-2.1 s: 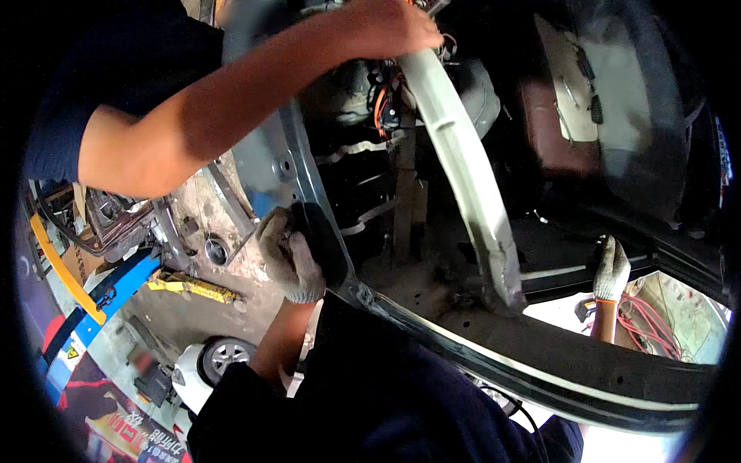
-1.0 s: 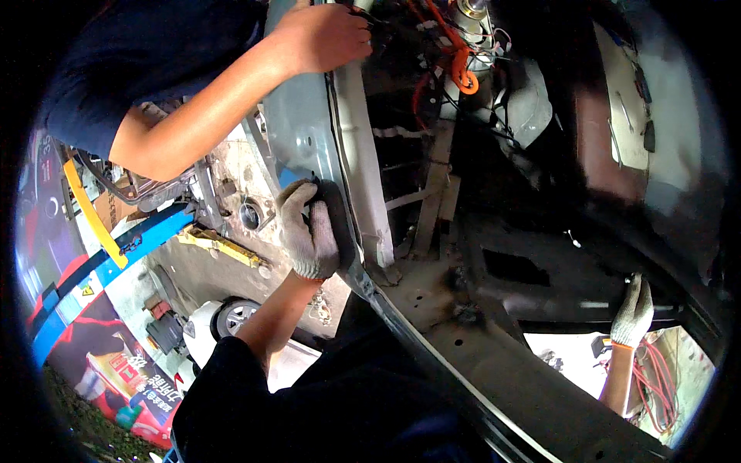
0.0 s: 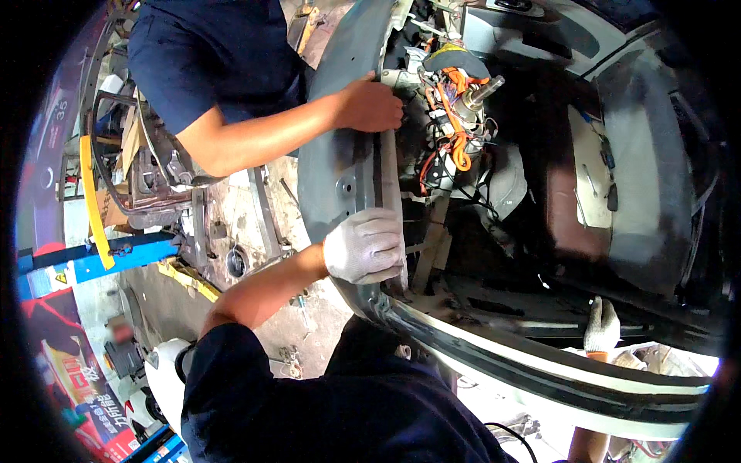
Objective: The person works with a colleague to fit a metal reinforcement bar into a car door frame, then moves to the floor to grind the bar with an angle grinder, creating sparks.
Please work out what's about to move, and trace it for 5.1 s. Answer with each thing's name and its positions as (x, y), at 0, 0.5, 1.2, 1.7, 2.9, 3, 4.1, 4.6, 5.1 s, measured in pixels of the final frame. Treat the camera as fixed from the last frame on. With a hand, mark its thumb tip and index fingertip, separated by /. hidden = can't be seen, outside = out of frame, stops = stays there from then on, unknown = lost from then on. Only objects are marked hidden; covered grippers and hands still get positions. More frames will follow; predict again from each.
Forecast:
left hand: (395, 266)/(397, 250) (396, 263)/(386, 250) (395, 259)/(380, 249) (397, 261)/(377, 248) (385, 258)/(376, 249) (385, 256)/(377, 247) (361, 257)/(373, 250) (369, 259)/(381, 247) (376, 255)/(380, 243)
right hand: (599, 298)/(600, 301) (597, 297)/(595, 305) (596, 298)/(597, 305) (596, 299)/(602, 301) (374, 189)/(363, 194) (377, 188)/(364, 192) (366, 193)/(365, 204) (376, 179)/(370, 204) (376, 181)/(370, 203)

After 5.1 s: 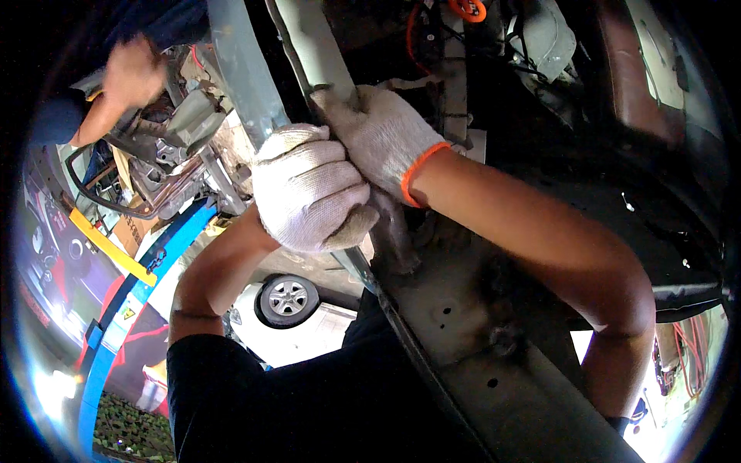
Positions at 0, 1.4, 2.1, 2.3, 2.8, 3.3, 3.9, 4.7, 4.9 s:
long pale metal reinforcement bar: (310, 35) (303, 14) (303, 7) (302, 9) (295, 7) (294, 8) (297, 3) (304, 8) (305, 8)
left hand: (360, 208)/(357, 193) (368, 198)/(350, 198) (364, 192)/(351, 193) (364, 192)/(349, 193) (367, 203)/(353, 201) (360, 206)/(350, 202) (362, 202)/(355, 199) (363, 197)/(349, 197) (362, 196)/(350, 196)
right hand: (318, 94)/(335, 120) (325, 110)/(349, 132) (332, 111)/(355, 118) (337, 115)/(351, 116) (323, 107)/(350, 127) (313, 111)/(337, 121) (319, 115)/(336, 119) (326, 113)/(341, 117) (321, 107)/(342, 118)

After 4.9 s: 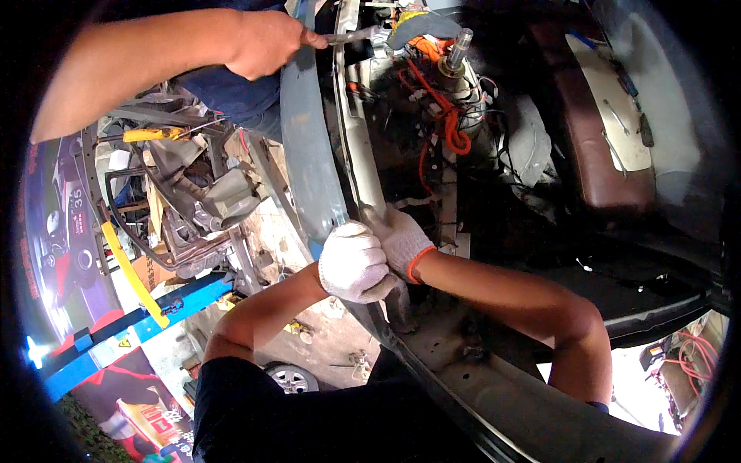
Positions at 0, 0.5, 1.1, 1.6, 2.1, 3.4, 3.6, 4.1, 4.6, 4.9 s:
left hand: (384, 274)/(376, 272) (385, 275)/(375, 273) (386, 274)/(376, 274) (387, 275)/(374, 274) (387, 275)/(375, 274) (390, 277)/(374, 275) (398, 276)/(383, 270) (331, 207)/(324, 182) (339, 193)/(318, 168) (331, 181)/(312, 162)
right hand: (361, 211)/(372, 221) (363, 211)/(370, 222) (364, 214)/(372, 221) (364, 213)/(373, 224) (364, 213)/(371, 222) (367, 211)/(373, 223) (375, 216)/(375, 218) (368, 202)/(372, 209) (367, 199)/(367, 208) (373, 198)/(375, 204)

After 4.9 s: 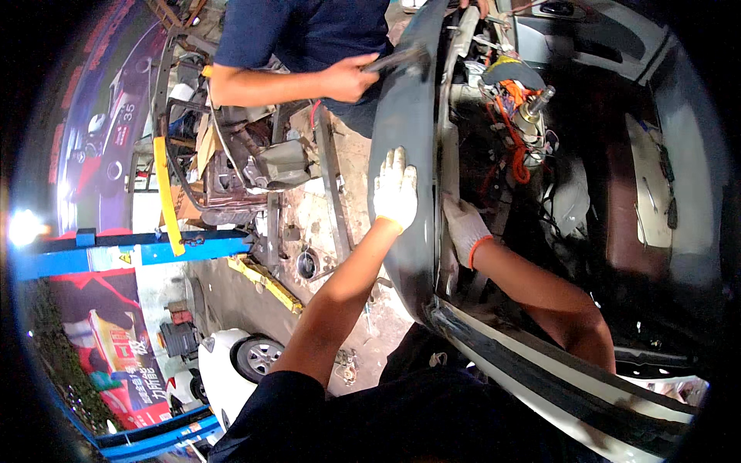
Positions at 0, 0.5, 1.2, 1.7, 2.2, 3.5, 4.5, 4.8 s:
left hand: (410, 170)/(398, 149) (389, 161)/(381, 147) (391, 149)/(384, 134) (406, 187)/(397, 160) (392, 183)/(387, 159) (387, 178)/(381, 158) stops

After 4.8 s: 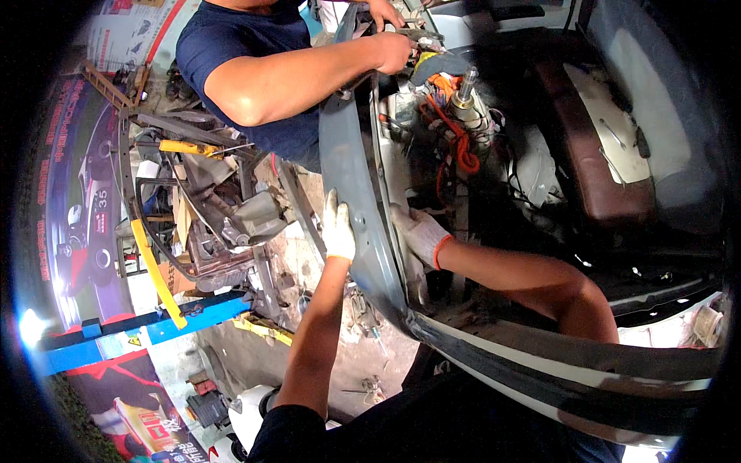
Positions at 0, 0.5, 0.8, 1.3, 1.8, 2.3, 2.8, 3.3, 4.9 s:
long pale metal reinforcement bar: (391, 155) (388, 159) (380, 158) (386, 166) (385, 168) (381, 174) (379, 171) (380, 171) (379, 153)
left hand: (342, 207)/(333, 191) (343, 206)/(334, 191) (342, 206)/(333, 191) (343, 206)/(333, 190) (403, 263)/(405, 244) (383, 280)/(391, 272) (380, 280)/(391, 272) (382, 276)/(392, 270) (418, 273)/(397, 266)
right hand: (390, 207)/(391, 218) (389, 209)/(391, 223) (385, 211)/(392, 222) (385, 210)/(393, 222) (389, 213)/(395, 228) (384, 220)/(384, 232) (384, 219)/(386, 244) (385, 217)/(386, 244) (411, 292)/(407, 277)

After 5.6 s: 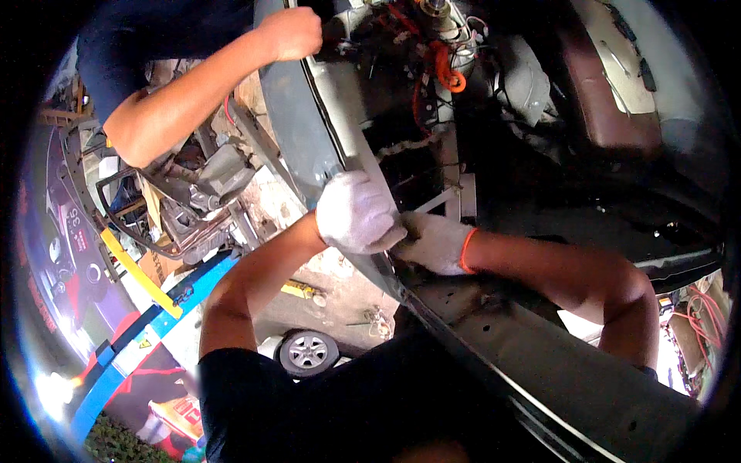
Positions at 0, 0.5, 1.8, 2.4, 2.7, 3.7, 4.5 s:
right hand: (390, 247)/(388, 231) (391, 247)/(388, 228) (394, 254)/(389, 237) (394, 255)/(389, 236) (395, 256)/(388, 236) (479, 212)/(483, 189) (590, 274)/(598, 256)

